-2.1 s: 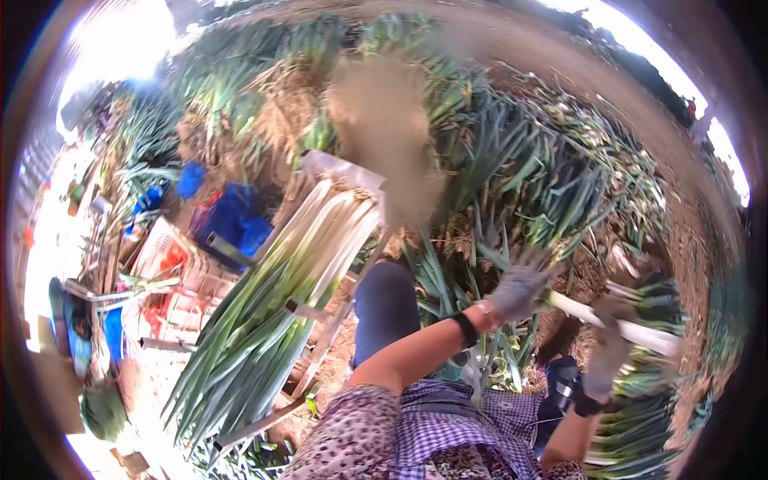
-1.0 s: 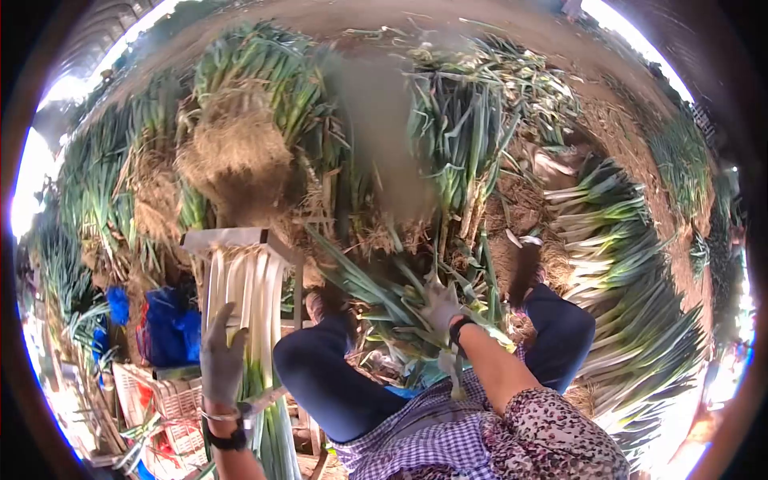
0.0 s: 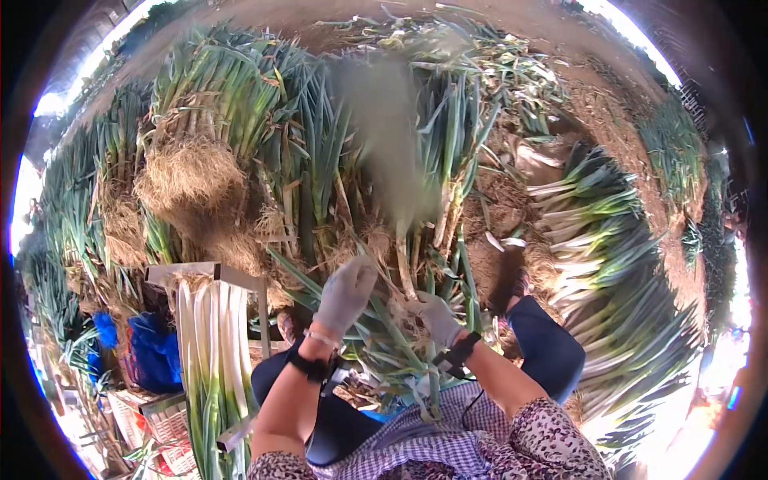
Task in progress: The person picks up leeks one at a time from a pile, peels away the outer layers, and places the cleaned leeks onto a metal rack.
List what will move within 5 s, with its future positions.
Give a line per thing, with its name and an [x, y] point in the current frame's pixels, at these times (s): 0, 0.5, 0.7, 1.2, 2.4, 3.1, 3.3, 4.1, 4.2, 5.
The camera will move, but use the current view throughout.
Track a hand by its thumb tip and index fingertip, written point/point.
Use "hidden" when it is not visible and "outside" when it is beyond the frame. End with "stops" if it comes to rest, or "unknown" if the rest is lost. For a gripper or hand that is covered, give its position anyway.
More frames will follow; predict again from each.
leek: [402, 228] [333, 250] [328, 263] [262, 245] [274, 255] [309, 260] [317, 267] [292, 248] [280, 243] [286, 248]
left hand: [370, 272]/[369, 260] [332, 254]/[334, 243] [310, 259]/[317, 245] [271, 258]/[268, 243] [271, 253]/[278, 240] [285, 265]/[309, 238] [283, 271]/[323, 244] [300, 242]/[307, 235] [290, 239]/[296, 233] [293, 232]/[297, 220]
right hand: [405, 303]/[399, 299] [412, 373]/[414, 344] [330, 304]/[344, 276] [371, 361]/[376, 336] [415, 363]/[415, 353] [350, 297]/[349, 304] [370, 319]/[373, 317] [413, 341]/[415, 334] [434, 356]/[438, 352] [397, 332]/[408, 297]

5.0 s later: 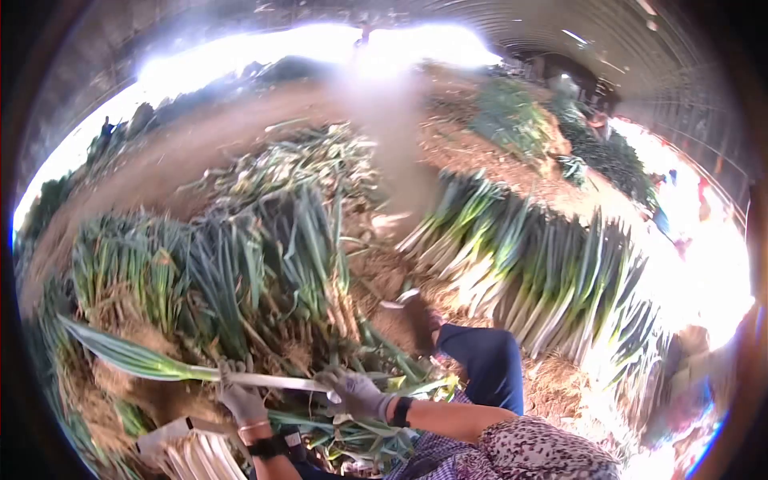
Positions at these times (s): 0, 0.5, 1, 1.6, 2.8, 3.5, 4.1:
leek: [222, 376] [257, 349] [261, 343] [235, 345] [302, 382] [372, 320] outside
left hand: [220, 363]/[221, 356] [272, 348]/[279, 349] [272, 341]/[278, 336] [242, 336]/[253, 338] [331, 382]/[336, 380] [337, 326]/[336, 313] outside
right hand: [329, 402]/[321, 374] [344, 391]/[341, 381] [345, 395]/[338, 380] [362, 401]/[356, 393] [366, 369]/[360, 359] [494, 327]/[482, 309] [361, 319]/[357, 300]

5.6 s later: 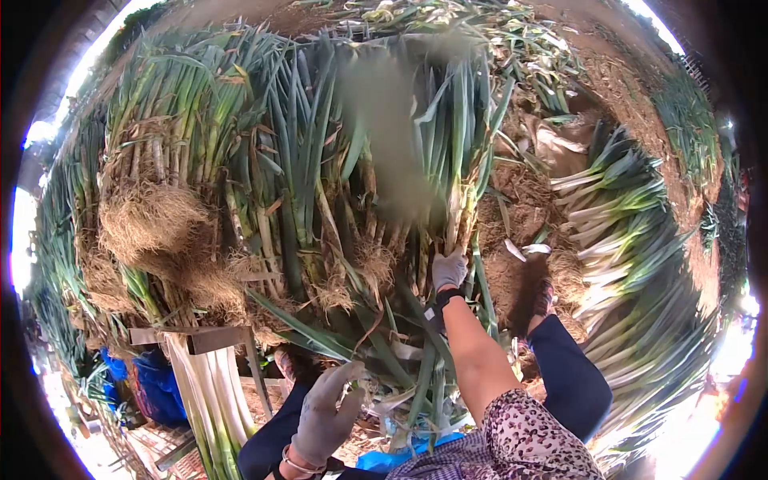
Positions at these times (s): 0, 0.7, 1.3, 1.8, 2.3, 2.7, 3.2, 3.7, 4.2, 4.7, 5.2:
leek: [457, 180] [447, 262] [333, 416] [276, 406] [254, 449] [330, 424] [317, 400] [242, 396] [47, 155] [290, 441] [287, 422]
left hand: [360, 395]/[358, 370] [380, 385]/[379, 367] [315, 417]/[338, 390] [258, 403]/[265, 373] [249, 467]/[272, 433] [295, 452]/[308, 416] [300, 419]/[317, 391] [310, 440]/[326, 415] [320, 429]/[340, 412] [278, 440]/[310, 433] [273, 443]/[306, 415]
right hand: [440, 255]/[456, 248] [431, 313]/[422, 317] [389, 463]/[392, 424] [327, 437]/[323, 409] [398, 405]/[409, 376] [348, 451]/[359, 415] [359, 408]/[348, 387] unknown

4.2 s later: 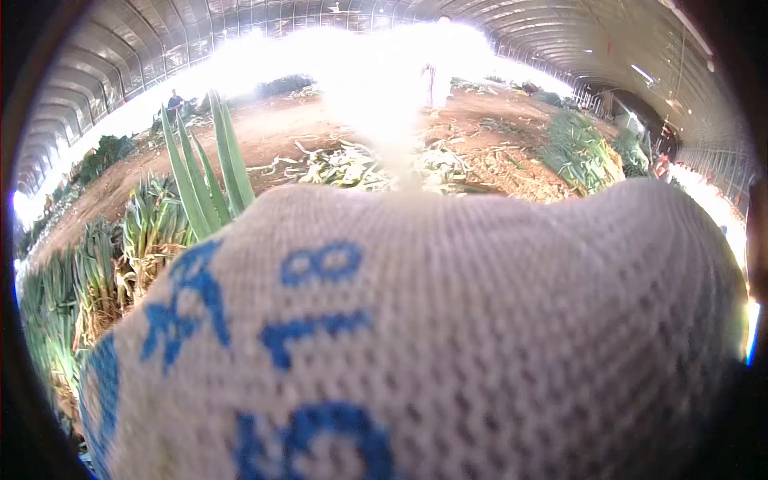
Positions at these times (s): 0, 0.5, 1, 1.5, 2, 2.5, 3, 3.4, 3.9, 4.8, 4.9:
leek: [218, 210] [299, 354] [297, 351] [247, 365] [240, 370] [246, 368] [255, 371] [263, 367] [250, 364] stops
left hand: [314, 352]/[323, 343] [293, 349]/[309, 345] [290, 351]/[307, 338] [256, 361]/[252, 352] [224, 368]/[240, 357] [239, 371]/[251, 355] [248, 365]/[266, 350] [263, 363]/[277, 349] [260, 369]/[262, 355] [232, 361]/[259, 354] [232, 361]/[259, 353]
right hand: [302, 463]/[316, 432] [355, 368]/[352, 355] [313, 380]/[318, 347] [330, 402]/[333, 383] [288, 398]/[293, 383] [361, 380]/[359, 358] [566, 376]/[567, 373] [573, 395]/[578, 394] [588, 387]/[587, 387] [294, 389]/[304, 387] [290, 390]/[303, 386]

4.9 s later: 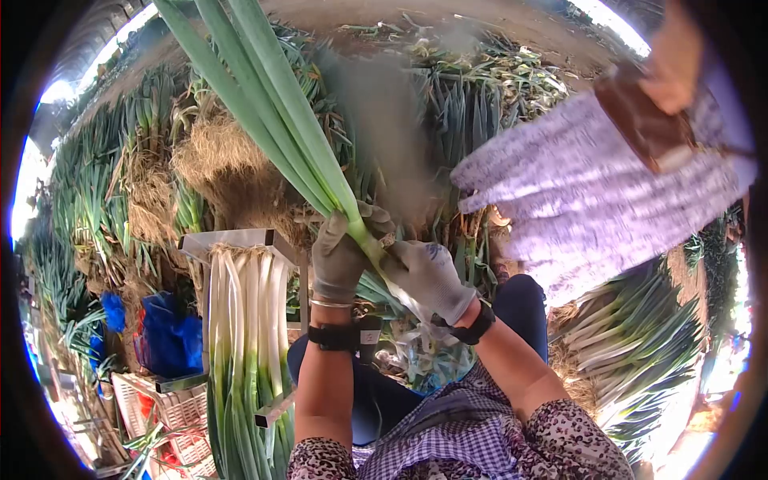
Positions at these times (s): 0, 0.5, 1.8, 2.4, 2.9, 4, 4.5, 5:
leek: [350, 222] [343, 227] [343, 223] [343, 215] [358, 223] [335, 216] [333, 240] [302, 226]
left hand: [330, 212]/[365, 209] [319, 218]/[358, 210] [342, 222]/[348, 207] [337, 210]/[347, 198] [349, 216]/[362, 204] [322, 212]/[339, 203] [320, 236]/[347, 217] [294, 215]/[310, 213]
right hand: [384, 264]/[398, 262] [376, 260]/[382, 261] [380, 246]/[379, 239] [425, 313]/[426, 298] [380, 264]/[386, 240] [392, 278]/[399, 264] [409, 282]/[412, 290] [379, 294]/[378, 276]

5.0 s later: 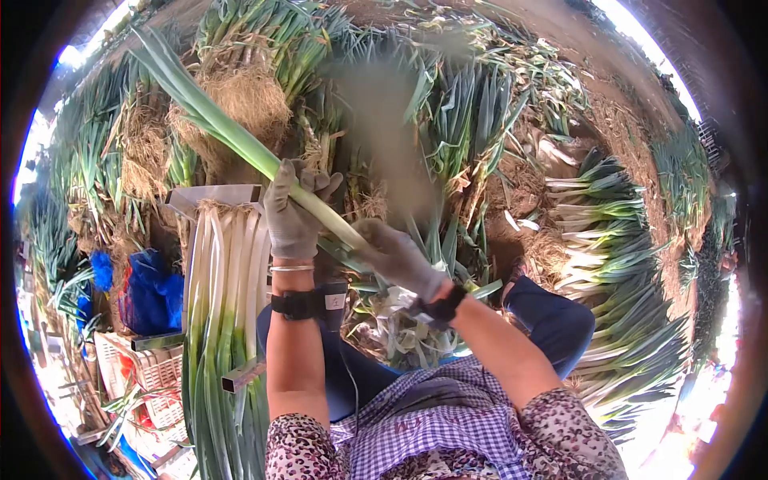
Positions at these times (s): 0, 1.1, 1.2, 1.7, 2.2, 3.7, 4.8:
leek: [286, 180] [295, 93] [302, 93] [366, 136] [444, 96] hidden hidden
leek: hidden hidden hidden hidden hidden [489, 160] [467, 198]
left hand: [277, 166]/[295, 166] [313, 79]/[312, 87] [319, 76]/[317, 85] [393, 119]/[398, 125] [514, 235]/[541, 171] [425, 259]/[429, 234] [436, 199]/[436, 195]
right hand: [361, 259]/[362, 241] [455, 300]/[453, 275] [446, 257]/[451, 222] [459, 251]/[458, 242] [678, 249]/[691, 226] [462, 211]/[469, 209] [455, 286]/[461, 276]

